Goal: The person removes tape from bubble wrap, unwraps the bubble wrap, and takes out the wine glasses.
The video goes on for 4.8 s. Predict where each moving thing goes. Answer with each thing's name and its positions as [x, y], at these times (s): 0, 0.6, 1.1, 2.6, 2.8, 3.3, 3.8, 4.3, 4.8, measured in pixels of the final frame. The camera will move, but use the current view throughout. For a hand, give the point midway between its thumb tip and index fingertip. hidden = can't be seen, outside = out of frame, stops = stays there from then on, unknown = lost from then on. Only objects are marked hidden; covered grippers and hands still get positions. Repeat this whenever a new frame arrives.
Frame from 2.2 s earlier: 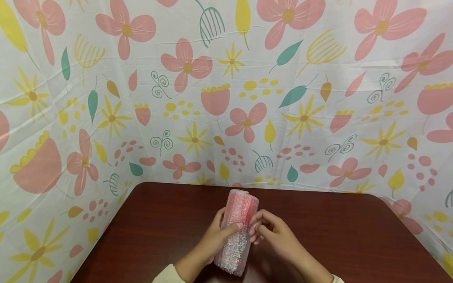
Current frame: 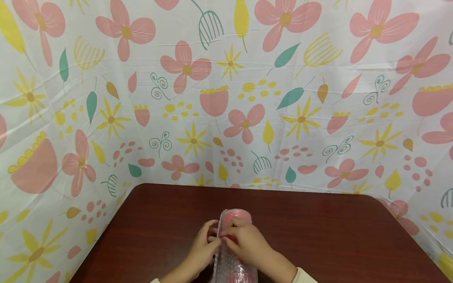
left hand: [229, 230] [226, 238] [225, 241] [229, 247] [229, 248] stops

